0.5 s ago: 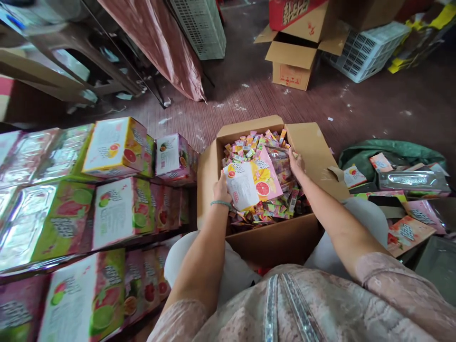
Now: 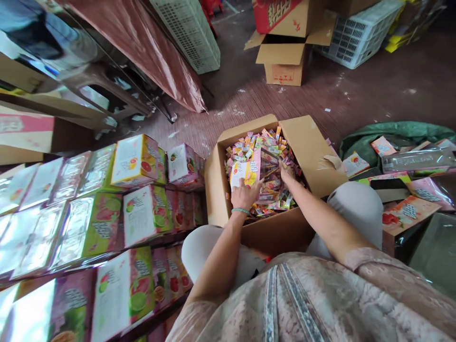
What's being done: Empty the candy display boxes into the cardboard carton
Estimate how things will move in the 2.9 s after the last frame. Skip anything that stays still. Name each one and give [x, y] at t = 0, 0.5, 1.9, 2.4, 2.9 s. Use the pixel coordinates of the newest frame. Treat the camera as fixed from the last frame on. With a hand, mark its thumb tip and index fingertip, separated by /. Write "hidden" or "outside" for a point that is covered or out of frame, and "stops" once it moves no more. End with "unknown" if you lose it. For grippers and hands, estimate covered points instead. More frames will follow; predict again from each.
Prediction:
yellow and pink grapefruit candy display box: [253, 171] [254, 165] [246, 179] [230, 157] [206, 158]
left hand: [258, 186]/[249, 183] [247, 176]/[233, 172] [211, 165]/[208, 157] [189, 163]/[183, 160] [176, 170]/[171, 162]

